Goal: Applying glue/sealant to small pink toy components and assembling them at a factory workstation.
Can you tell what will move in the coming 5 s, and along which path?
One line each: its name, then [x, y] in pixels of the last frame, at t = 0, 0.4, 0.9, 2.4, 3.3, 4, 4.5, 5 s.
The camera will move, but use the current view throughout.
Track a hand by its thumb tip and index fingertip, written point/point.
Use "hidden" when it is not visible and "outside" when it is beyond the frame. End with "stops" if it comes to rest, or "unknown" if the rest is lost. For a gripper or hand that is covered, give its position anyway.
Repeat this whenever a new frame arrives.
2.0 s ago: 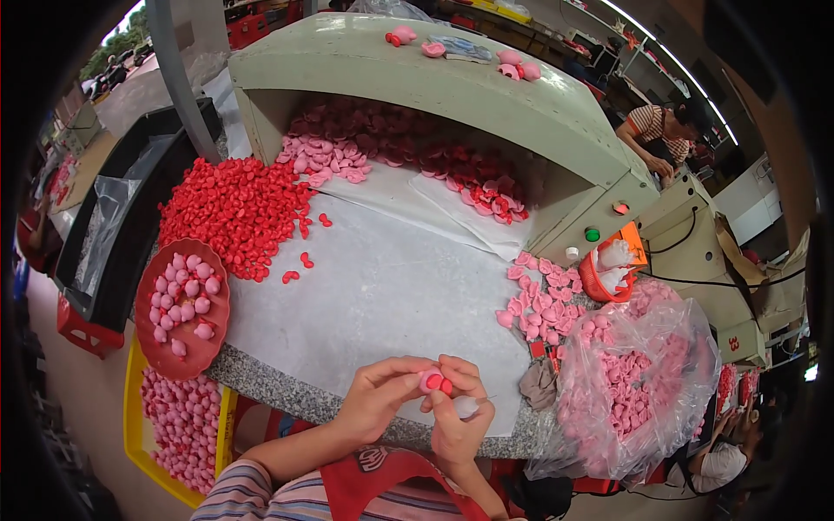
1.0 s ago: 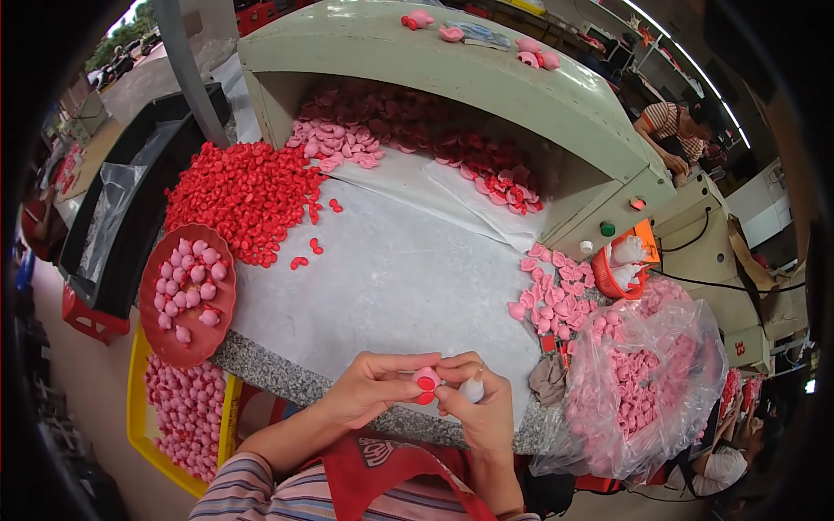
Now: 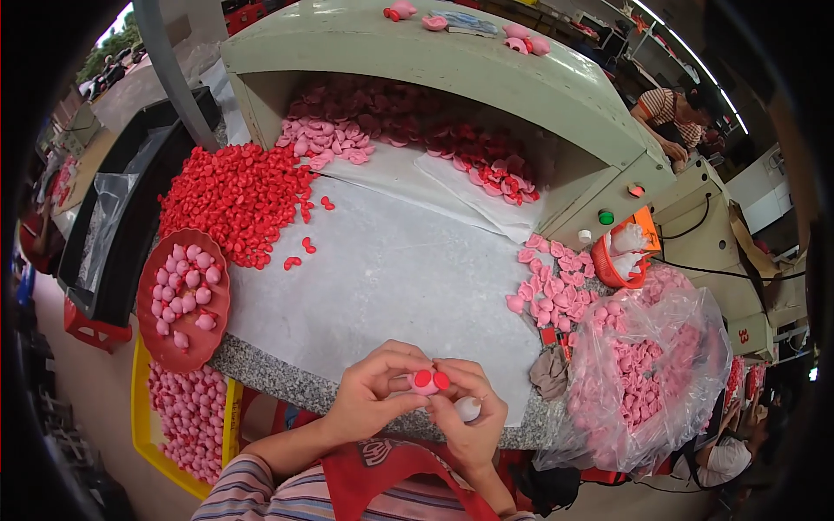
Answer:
small white glue bottle: [468, 409] [459, 412] [454, 413] [458, 387] [467, 380] [463, 369] [506, 392] [487, 381]
left hand: [423, 399]/[427, 365] [419, 405]/[421, 377] [419, 403]/[421, 383] [424, 381]/[423, 360] [413, 378]/[413, 350] [299, 175]/[290, 160] [415, 132]/[420, 111] [434, 300]/[449, 299]
right hand: [437, 398]/[441, 370] [426, 399]/[430, 378] [420, 398]/[428, 382] [443, 374]/[436, 348] [435, 369]/[436, 367] [441, 362]/[441, 365] [484, 377]/[485, 376] [463, 379]/[475, 361]

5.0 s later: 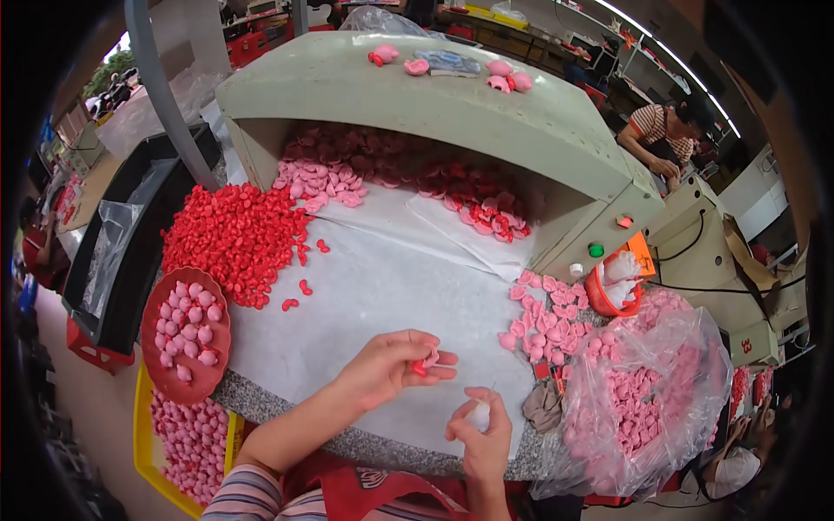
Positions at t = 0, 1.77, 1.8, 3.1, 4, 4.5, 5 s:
small white glue bottle: [477, 418] [446, 482] stops
pink toy half-shell with red feet: [426, 361] [404, 417] stops
left hand: [422, 343]/[437, 341] [392, 434]/[403, 396] [392, 434]/[403, 396] [393, 439]/[406, 399] stops
right hand: [453, 417]/[465, 399] [435, 476]/[449, 459] [434, 477]/[449, 459] [437, 475]/[450, 460] [438, 474]/[448, 459] [437, 476]/[449, 459] [431, 474]/[446, 458]

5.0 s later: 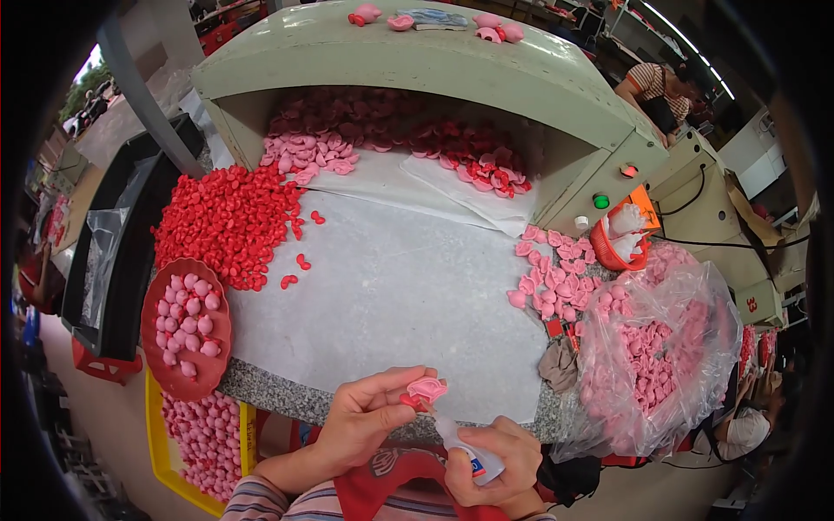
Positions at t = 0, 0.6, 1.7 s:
small white glue bottle: [472, 455] [476, 449] [486, 444]
pink toy half-shell with red feet: [424, 391] [419, 390] [408, 381]
left hand: [411, 411]/[422, 370] [409, 412]/[419, 369] [397, 401]/[403, 356]
right hand: [453, 445]/[469, 426] [458, 438]/[476, 420] [469, 433]/[487, 416]

